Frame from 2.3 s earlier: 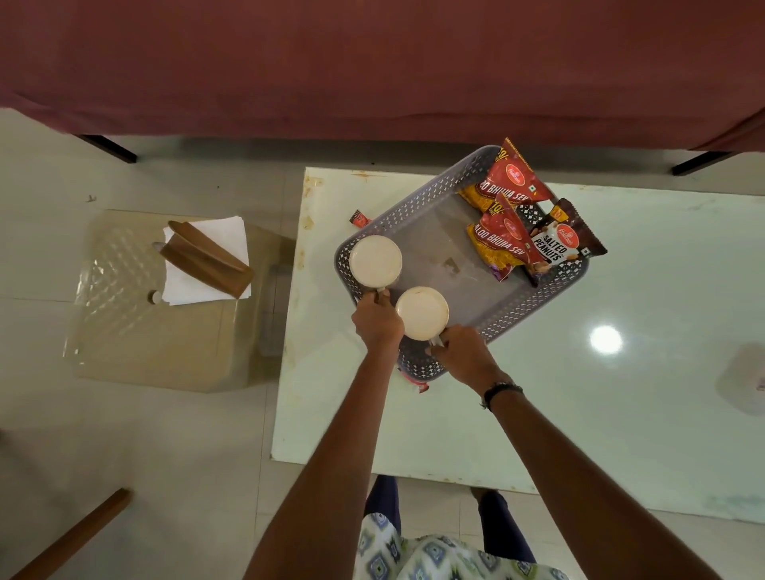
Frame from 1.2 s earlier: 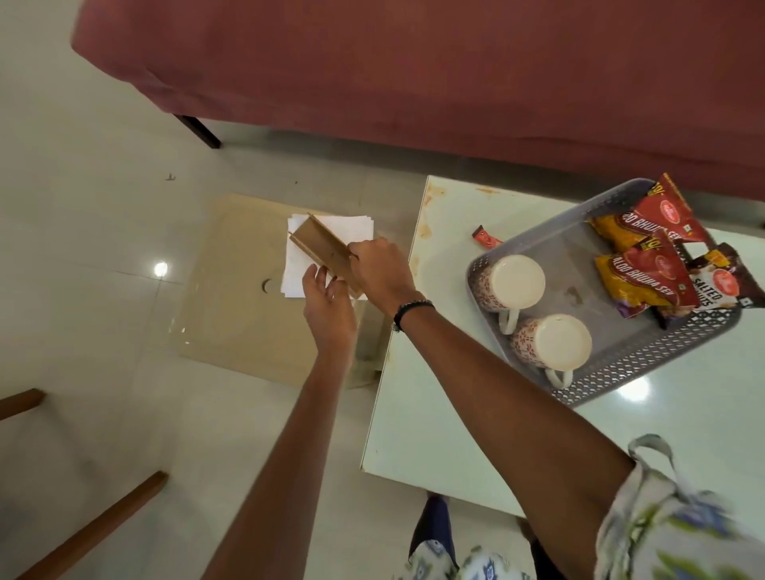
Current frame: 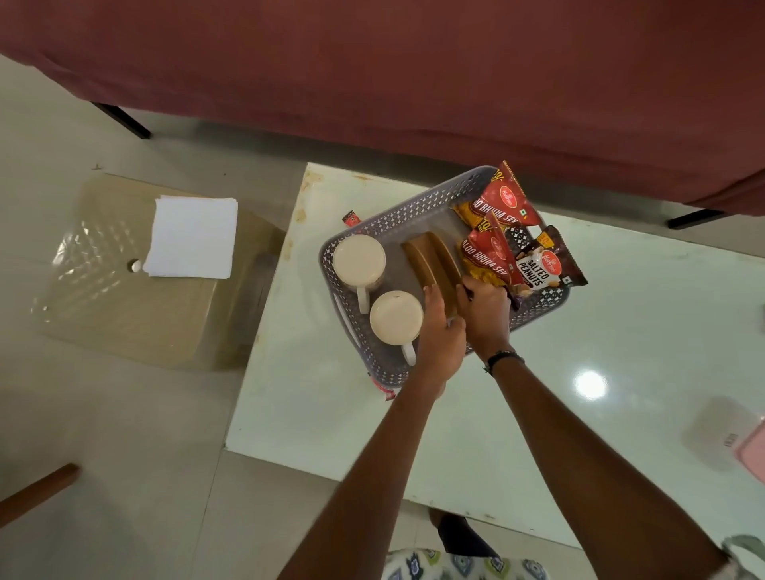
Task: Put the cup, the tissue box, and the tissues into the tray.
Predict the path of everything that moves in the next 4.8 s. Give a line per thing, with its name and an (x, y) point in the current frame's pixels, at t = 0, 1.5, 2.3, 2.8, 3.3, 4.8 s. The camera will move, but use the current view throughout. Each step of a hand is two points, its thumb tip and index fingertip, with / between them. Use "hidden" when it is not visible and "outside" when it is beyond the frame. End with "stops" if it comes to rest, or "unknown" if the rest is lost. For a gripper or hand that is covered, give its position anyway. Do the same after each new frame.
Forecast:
brown woven tissue holder: (435, 270) (419, 259) stops
stack of white tissues: (192, 238) (190, 237) (277, 255) (443, 290) (436, 253) (435, 261)
left hand: (459, 314)/(435, 279) (188, 299)/(189, 258) (262, 259)/(275, 242) (436, 314)/(419, 317) (443, 279)/(427, 266) (435, 284)/(430, 270)
right hand: (465, 284)/(460, 291) (196, 240)/(220, 234) (275, 250)/(283, 232) (455, 313)/(470, 292) (458, 269)/(465, 258) (453, 283)/(454, 287)

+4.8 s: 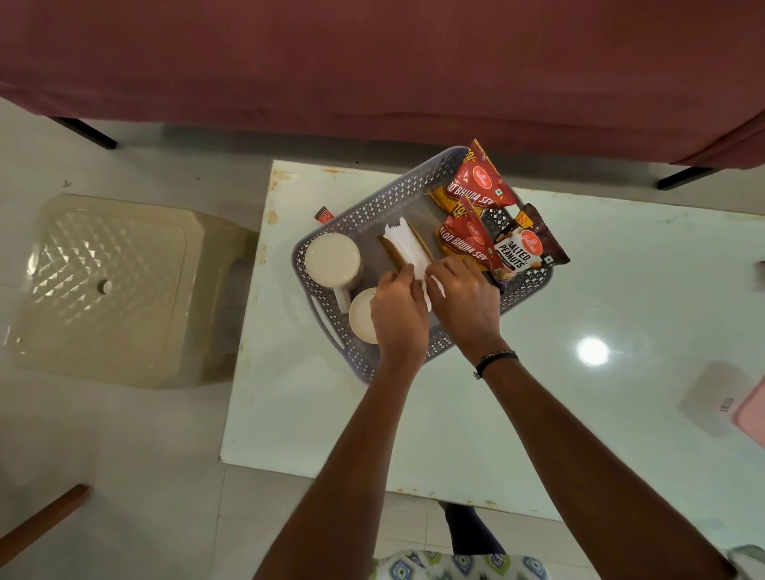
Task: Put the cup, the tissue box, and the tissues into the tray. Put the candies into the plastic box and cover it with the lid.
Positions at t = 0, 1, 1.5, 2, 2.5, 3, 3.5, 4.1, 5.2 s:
grey perforated plastic tray: (418, 263) (423, 269) (474, 306) (574, 365) (567, 372) (561, 365) stops
white floral mug: (332, 261) (334, 261) (381, 277) (488, 302) (488, 311) (484, 301) stops
white floral mug: (367, 316) (377, 316) (411, 343) (494, 377) (491, 383) (485, 373) stops
brown woven tissue holder: (398, 255) (408, 274) (455, 303) (548, 351) (542, 358) (536, 350) (538, 344) stops
stack of white tissues: (411, 252) (417, 265) (467, 301) (566, 355) (563, 363) (557, 358) stops
black salted peanuts packet: (527, 245) (519, 251) (587, 315) (696, 418) (679, 428) (671, 422) (664, 419) (672, 414) (664, 418)
left hand: (412, 278)/(407, 263) (334, 323)/(331, 324) (365, 346)/(362, 330) (450, 365)/(450, 347) (454, 369)/(450, 353) (448, 361)/(447, 345) (454, 380)/(447, 363) (445, 392)/(438, 369) (399, 398)/(402, 376)
right hand: (432, 273)/(434, 278) (516, 200)/(510, 214) (596, 257)/(584, 264) (714, 363)/(697, 363) (700, 376)/(682, 374) (694, 373)/(672, 377) (649, 385)/(652, 394) (637, 375)/(649, 383) (551, 384)/(552, 358)

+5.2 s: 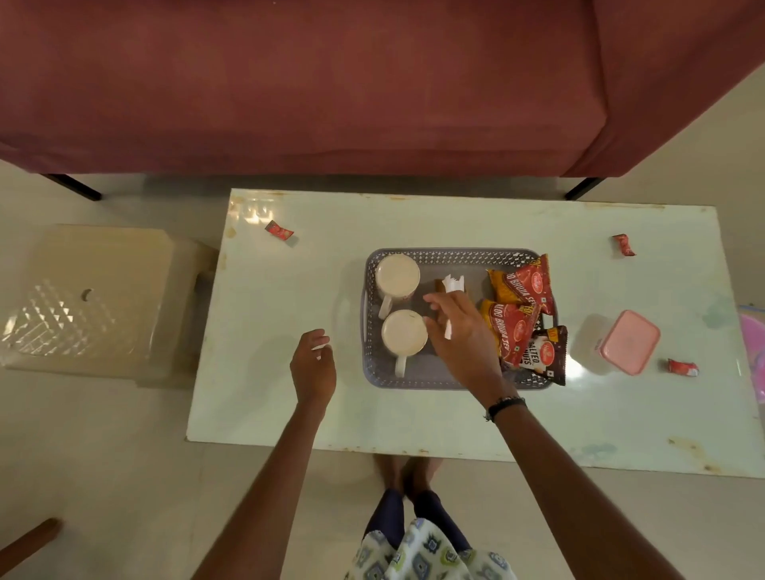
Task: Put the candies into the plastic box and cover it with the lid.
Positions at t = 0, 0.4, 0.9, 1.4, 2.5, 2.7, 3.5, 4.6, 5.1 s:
clear plastic box: (620, 343) (620, 343) (625, 337) (642, 349) (572, 341) (574, 339) (579, 343) stops
pink plastic lid: (630, 342) (630, 342) (631, 334) (645, 342) (660, 339) (648, 346) (620, 341) stops
red wrapped candy: (624, 245) (624, 245) (624, 245) (624, 245) (624, 245) (624, 245) (624, 245) (604, 280) (611, 336)
red wrapped candy: (683, 368) (683, 368) (683, 368) (683, 368) (683, 368) (683, 368) (672, 368) hidden (580, 348)
left hand: (326, 350)/(329, 334) (426, 340)/(431, 322) (589, 364)/(591, 345) (625, 334)/(627, 334) (584, 341)/(560, 332) (587, 345)/(554, 329) (616, 356)/(599, 319) (603, 324)/(591, 301) (596, 347)/(597, 341)
right hand: (429, 317)/(429, 299) (576, 316)/(586, 298) (600, 350)/(638, 319) (672, 366)/(648, 330) (684, 351)/(675, 348) (673, 362)/(669, 353) (696, 376)/(689, 352) (614, 275)/(614, 276) (615, 327)/(609, 327)

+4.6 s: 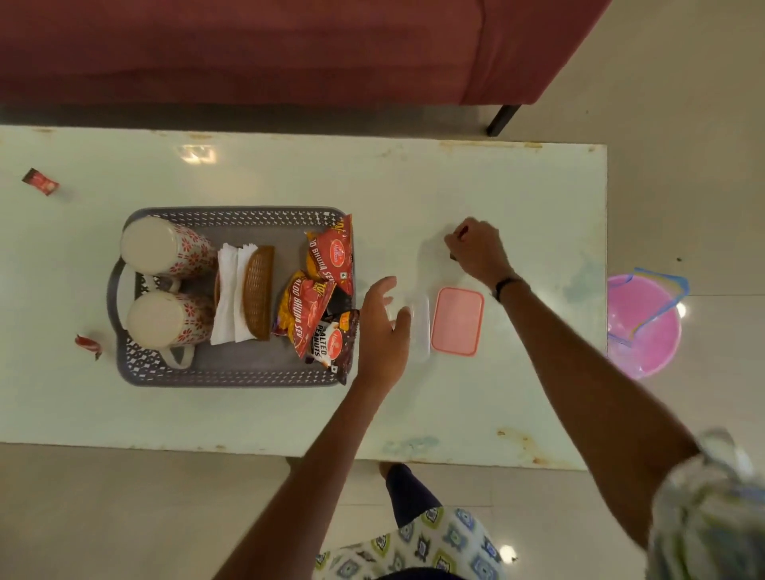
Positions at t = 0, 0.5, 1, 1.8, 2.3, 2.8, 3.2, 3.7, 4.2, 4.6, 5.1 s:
red wrapped candy: (41, 182) (41, 182) (41, 182) (41, 182) (41, 182) outside (54, 229) (115, 308) (380, 357) (457, 380) (442, 346)
red wrapped candy: (88, 346) (88, 346) (88, 346) (48, 323) (23, 309) (23, 314) (27, 329) (68, 307) (341, 350) (399, 350) (413, 343)
red wrapped candy: (455, 243) (439, 315) (408, 316) stops
left hand: (402, 307)/(395, 277) (386, 338)/(395, 328) (377, 386)/(386, 373) (94, 346)/(77, 332) (16, 311)/(28, 302) (18, 314)/(24, 308) (23, 330)/(24, 319) (63, 309)/(59, 289) (334, 361)/(349, 350) (401, 368)/(410, 371) (397, 364)/(395, 348)
right hand: (453, 238)/(456, 239) (417, 310)/(422, 308) (413, 317)/(425, 294) (37, 311)/(33, 309) (46, 223)/(22, 202) (39, 193)/outside (72, 260)/(59, 249) (90, 311)/(90, 297) (366, 365)/(377, 342) (452, 384)/(453, 367) (442, 351)/(436, 338)

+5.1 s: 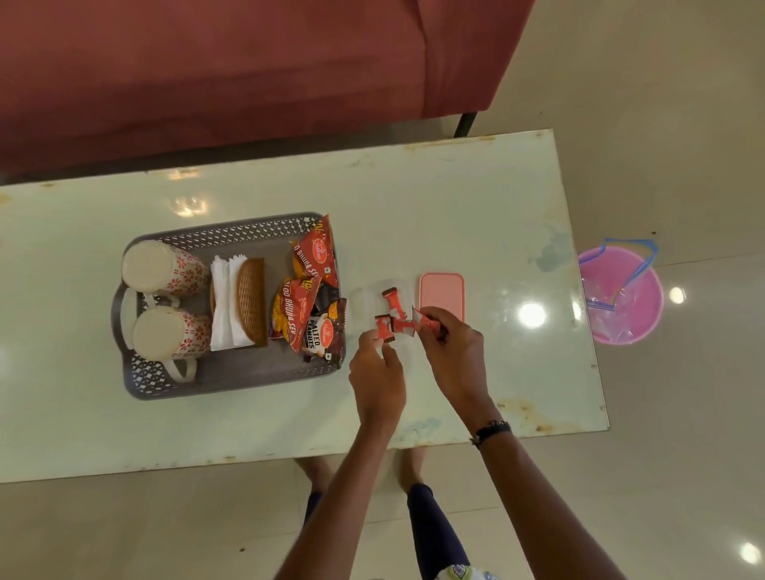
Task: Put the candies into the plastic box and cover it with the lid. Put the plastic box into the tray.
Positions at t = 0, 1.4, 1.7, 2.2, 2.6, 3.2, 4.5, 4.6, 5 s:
clear plastic box: (392, 310) (387, 311) (388, 311) (385, 309) (384, 311) (381, 312) (369, 287) stops
pink plastic lid: (442, 298) (432, 299) (419, 285) (396, 300) (388, 303) (384, 306) (370, 283) stops
red wrapped candy: (427, 322) (381, 297) (381, 297) hidden hidden hidden hidden hidden hidden
left hand: (386, 342)/(383, 330) (370, 342)/(357, 311) (371, 345)/(357, 309) (377, 321)/(374, 308) (359, 327)/(363, 310) (368, 325)/(357, 298) (382, 337)/(367, 298) (328, 334)/(318, 301) (130, 368)/(109, 356)
right hand: (425, 322)/(418, 311) (413, 316)/(454, 292) (427, 303)/(422, 265) (371, 310)/(399, 279) (363, 319)/(392, 286) (367, 338)/(390, 297) (400, 307)/(410, 296) (391, 308)/(394, 296) (335, 291)/(336, 300)

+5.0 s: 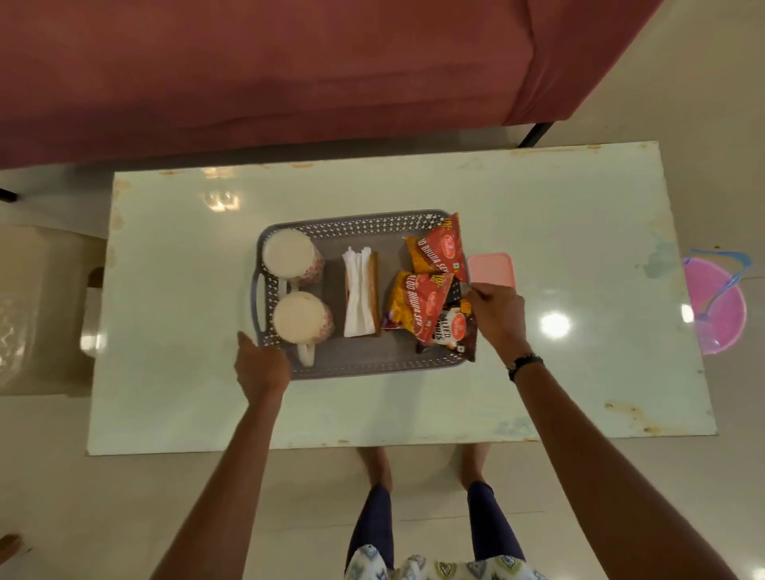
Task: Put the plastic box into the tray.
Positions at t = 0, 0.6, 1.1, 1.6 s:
left hand: (268, 349)/(243, 337) (256, 349)/(270, 339) (255, 348)/(269, 330) (253, 361)/(238, 321)
right hand: (470, 285)/(465, 294) (475, 290)/(466, 293) (487, 294)/(493, 274) (492, 293)/(509, 258)

